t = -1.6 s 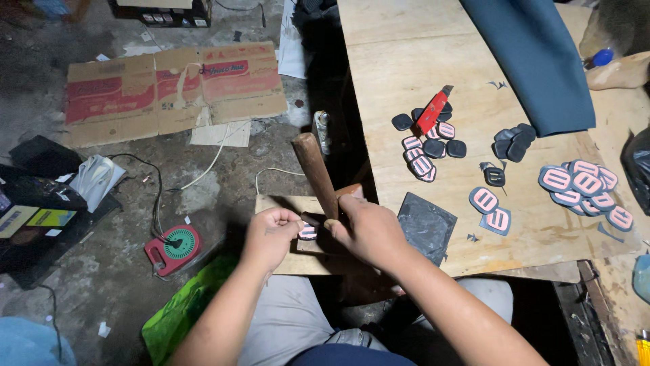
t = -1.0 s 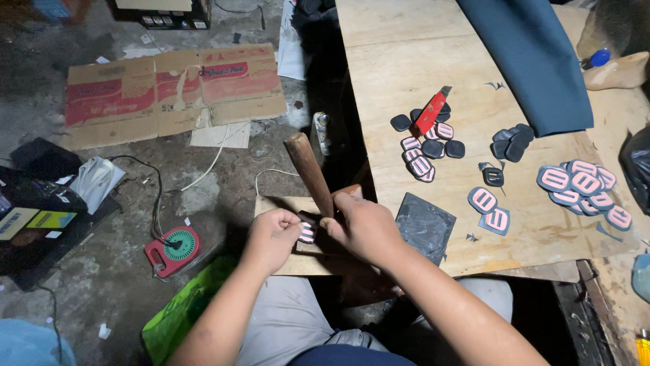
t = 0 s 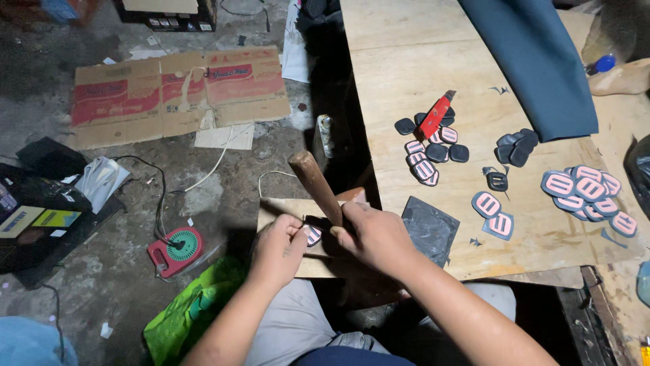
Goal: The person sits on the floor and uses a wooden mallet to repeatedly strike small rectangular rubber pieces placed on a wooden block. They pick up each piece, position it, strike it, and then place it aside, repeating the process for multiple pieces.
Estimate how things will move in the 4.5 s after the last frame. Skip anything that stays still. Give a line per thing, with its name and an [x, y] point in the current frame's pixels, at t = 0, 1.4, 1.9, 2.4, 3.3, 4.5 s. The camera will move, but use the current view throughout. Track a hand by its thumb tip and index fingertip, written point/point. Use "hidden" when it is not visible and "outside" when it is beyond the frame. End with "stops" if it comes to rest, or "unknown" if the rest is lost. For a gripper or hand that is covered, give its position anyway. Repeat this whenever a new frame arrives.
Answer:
wooden-handled hammer: [322, 194] [392, 243] [366, 239] [344, 234] [340, 228] [359, 235]
left hand: [306, 231]/[301, 231] [309, 231]/[306, 227] [319, 229]/[295, 218] [317, 231]/[304, 211] [319, 241]/[317, 233] [322, 242]/[309, 227]
right hand: [335, 232]/[348, 217] [392, 252]/[380, 219] [367, 260]/[365, 227] [346, 248]/[344, 226] [342, 246]/[344, 213] [351, 253]/[354, 221]

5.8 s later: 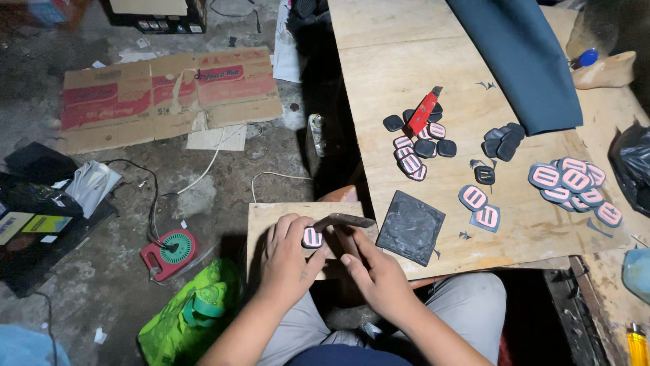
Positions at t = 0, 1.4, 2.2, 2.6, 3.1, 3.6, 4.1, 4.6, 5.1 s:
wooden-handled hammer: [347, 242] [384, 272] [449, 247] [466, 259] stops
pink and black rubber buckle piece: [312, 238] [340, 248] [363, 257] [405, 232] [491, 138] stops
pink and black rubber buckle piece: [472, 197] [472, 197] [472, 197] [472, 197] [472, 197] [476, 198] [405, 243] [369, 282] [369, 286]
left hand: [321, 251]/[309, 222] [339, 266]/[339, 253] [348, 259]/[352, 253] [349, 251]/[345, 239] [347, 239]/[340, 237] [346, 238]/[340, 237] [363, 248]/[364, 233] [362, 280]/[366, 271] [367, 287]/[369, 276]
right hand: [346, 258]/[353, 226] [376, 287]/[380, 260] [415, 260]/[424, 238] [409, 235]/[406, 228] [496, 176]/[497, 177] [456, 207]/[480, 196] [399, 251]/[400, 245] [386, 260]/[385, 264] [376, 277]/[378, 272]

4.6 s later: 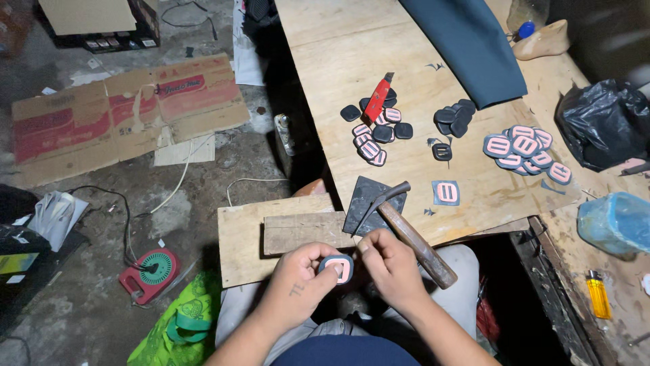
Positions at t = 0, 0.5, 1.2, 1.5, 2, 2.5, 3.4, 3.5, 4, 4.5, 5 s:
wooden-handled hammer: [409, 236] [409, 236] [395, 222] [408, 224] [341, 169] [248, 175] [255, 173] [253, 180] [253, 179] [249, 184] [255, 185]
pink and black rubber buckle piece: [336, 268] [335, 272] [290, 236] [267, 229] [274, 228] [272, 230] stops
left hand: [339, 269]/[343, 260] [343, 275]/[344, 264] [292, 237]/[292, 229] [267, 228]/[269, 223] [275, 225]/[275, 219] [273, 225]/[268, 223] [273, 226]/[270, 224] [271, 226]/[269, 224] [269, 228]/[266, 227] [270, 229]/[266, 227] [271, 227]/[271, 224]
right hand: [361, 247]/[361, 251] [353, 265]/[354, 260] [394, 259]/[403, 224] [443, 263]/[442, 222] [349, 200]/[361, 187] [287, 216]/[300, 199] [285, 220]/[299, 200] [291, 222]/[303, 204] stops

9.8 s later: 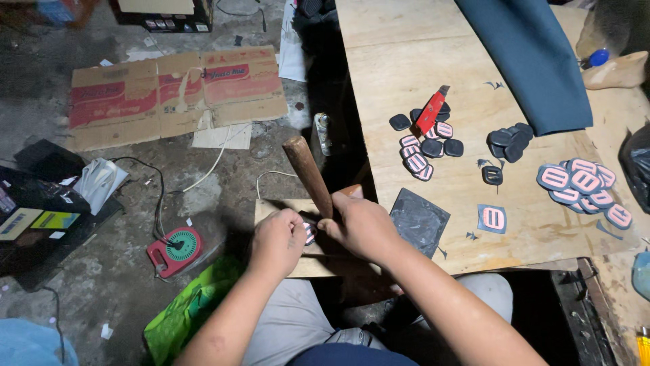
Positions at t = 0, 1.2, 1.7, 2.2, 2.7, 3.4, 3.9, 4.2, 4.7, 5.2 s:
wooden-handled hammer: [313, 183] [328, 191] [325, 184] [321, 193] [311, 187] [307, 196] [312, 198] [453, 256] [413, 295] [402, 275]
pink and black rubber buckle piece: [308, 234] [308, 233] [309, 234] [310, 236] [309, 234] [308, 237] [310, 237] [332, 240] [358, 248] [358, 252]
left hand: [300, 226]/[297, 226] [297, 226]/[299, 218] [301, 228]/[303, 229] [301, 228]/[298, 226] [302, 227]/[299, 225] [306, 235]/[299, 229] [308, 236]/[300, 231] [327, 244]/[326, 235] [357, 268]/[357, 252] [358, 270]/[358, 256]
right hand: [323, 226]/[334, 210] [330, 233]/[340, 216] [326, 230]/[338, 215] [328, 234]/[337, 216] [324, 228]/[334, 212] [330, 232]/[338, 213] [334, 235]/[342, 216] [412, 254]/[418, 234] [433, 272]/[417, 256] [395, 285]/[395, 253]

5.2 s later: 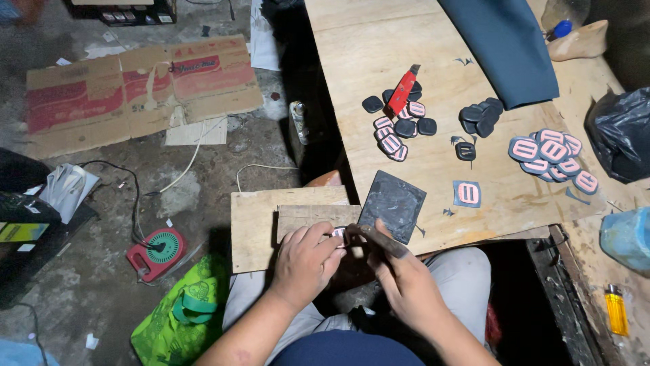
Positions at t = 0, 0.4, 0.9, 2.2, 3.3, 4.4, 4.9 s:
wooden-handled hammer: [384, 256] [377, 247] [372, 244] [387, 245] [382, 251] [426, 236] [426, 236]
pink and black rubber buckle piece: [339, 237] [344, 236] [339, 237] [337, 235] [339, 228] [448, 165] [462, 116]
left hand: [340, 255]/[339, 241] [335, 253]/[334, 245] [345, 252]/[337, 242] [336, 248]/[333, 228] [342, 244]/[334, 227] [328, 227]/[327, 214] [324, 228]/[321, 217]
right hand: [378, 267]/[376, 235] [371, 256]/[366, 220] [363, 254]/[359, 239] [381, 251]/[376, 239] [373, 262]/[371, 235] [463, 166]/[458, 158] [496, 177]/[515, 171]

